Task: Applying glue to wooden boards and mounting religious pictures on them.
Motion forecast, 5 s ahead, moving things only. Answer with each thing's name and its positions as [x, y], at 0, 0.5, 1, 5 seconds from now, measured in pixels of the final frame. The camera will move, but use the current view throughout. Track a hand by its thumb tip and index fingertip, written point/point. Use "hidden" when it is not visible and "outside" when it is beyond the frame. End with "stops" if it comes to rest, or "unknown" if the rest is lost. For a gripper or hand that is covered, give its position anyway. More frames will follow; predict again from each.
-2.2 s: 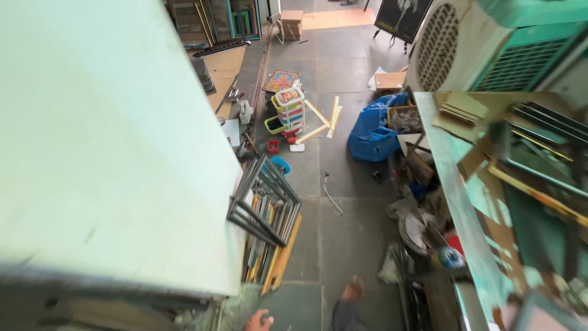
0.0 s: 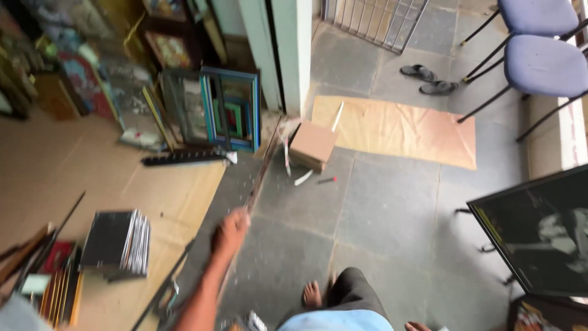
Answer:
stack of brown wooden boards: [312, 143] [312, 143] [319, 143] [395, 161]

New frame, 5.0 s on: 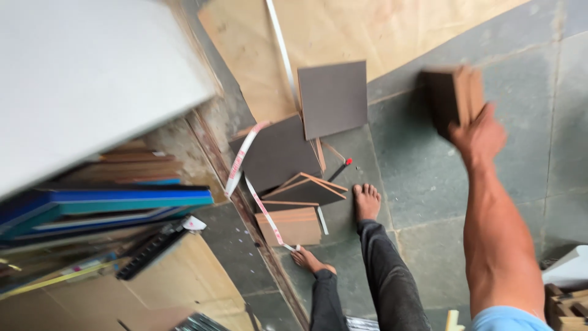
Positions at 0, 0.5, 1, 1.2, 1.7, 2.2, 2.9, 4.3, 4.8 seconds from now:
stack of brown wooden boards: [454, 99] [510, 291] outside outside outside outside outside outside outside
right hand: [451, 125]/[486, 116] [375, 225]/[376, 217] outside outside outside outside outside unknown

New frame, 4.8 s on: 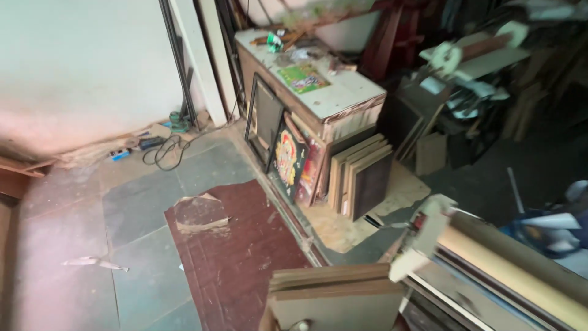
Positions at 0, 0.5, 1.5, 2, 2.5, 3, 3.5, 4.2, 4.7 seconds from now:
stack of brown wooden boards: [335, 299] [335, 172] [345, 92] [334, 90] [344, 90] [354, 102] [347, 104] [351, 98] [351, 98]
left hand: [308, 313]/[287, 273] [305, 161]/[295, 141] [332, 96]/[321, 85] [340, 92]/[328, 89] [355, 86]/[347, 87] [363, 103]/[365, 115] [360, 100]/[356, 115] [313, 79]/[309, 86] [314, 76]/[307, 82]

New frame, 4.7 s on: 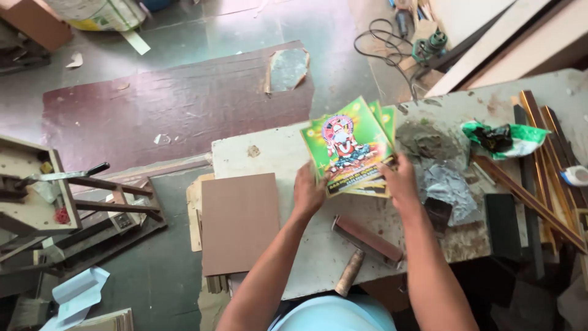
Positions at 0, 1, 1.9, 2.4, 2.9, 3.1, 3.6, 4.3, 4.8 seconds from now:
stack of brown wooden boards: [240, 222] [240, 222] [245, 219] [266, 213] [267, 209] [271, 212] stops
stack of green religious pictures: [349, 147] [364, 163] [366, 150] stops
black smartphone: [503, 225] [503, 225] [503, 225] [503, 225] [503, 225] [503, 225] [503, 225] [510, 211] [509, 216]
left hand: [330, 178]/[317, 159] [327, 162]/[325, 153] [222, 207]/[195, 199] [238, 225]/[224, 221] [252, 222]/[228, 213] [299, 216]/[284, 193] [366, 240]/[368, 217] [367, 244]/[367, 220] [418, 233]/[415, 212]
right hand: [377, 166]/[382, 158] [378, 164]/[377, 157] [389, 165]/[396, 153] [299, 211]/[308, 197] [432, 222]/[428, 205] [450, 229]/[443, 207] [481, 224]/[488, 209] [493, 228]/[528, 220] [492, 231]/[527, 220]

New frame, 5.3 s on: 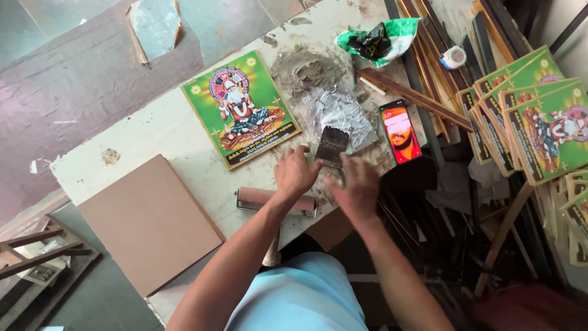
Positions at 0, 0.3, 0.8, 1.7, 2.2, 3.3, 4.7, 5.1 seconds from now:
flat metal glue scraper: [332, 146] [333, 144] [349, 125] [358, 137] [131, 240] [335, 119] [344, 147] [227, 212]
left hand: [322, 161]/[306, 148] [324, 160]/[313, 154] [310, 151]/[309, 130] [277, 157]/[287, 138] [167, 293]/[112, 272] [314, 160]/[310, 113] [274, 168]/[263, 137] [139, 267]/[127, 264]
right hand: [325, 177]/[347, 154] [319, 176]/[333, 154] [355, 127]/[352, 119] [356, 142]/[349, 137] [141, 254]/[121, 252] [339, 120]/[333, 109] [345, 149]/[341, 142] [236, 210]/[231, 208]

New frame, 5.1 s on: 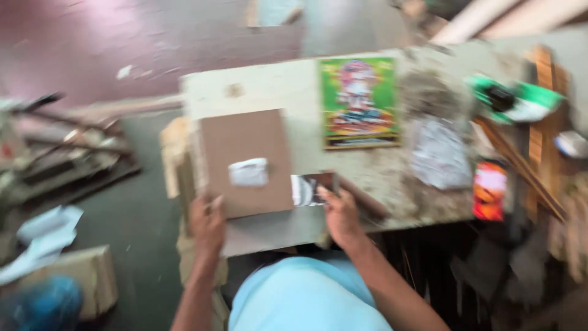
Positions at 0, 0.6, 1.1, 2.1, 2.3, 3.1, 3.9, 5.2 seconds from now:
single brown wooden board: [246, 164] [246, 164] [237, 161] [218, 174] [226, 170] [220, 177] [220, 177] [217, 165]
flat metal glue scraper: [312, 188] [298, 186] [288, 205] [197, 167] [190, 173] [167, 223] [189, 229] hidden
left hand: [215, 198]/[204, 190] [233, 208]/[221, 192] [209, 220]/[212, 197] [170, 207]/[213, 186] [174, 210]/[217, 188] [182, 210]/[215, 191] [175, 207]/[213, 189] [188, 209]/[212, 188]
right hand: [325, 191]/[319, 187] [302, 187]/[300, 176] [293, 205]/[290, 190] [198, 180]/[199, 179] [189, 192]/[180, 183] [181, 208]/[175, 204] [205, 226]/[189, 208] [239, 205]/[226, 199]

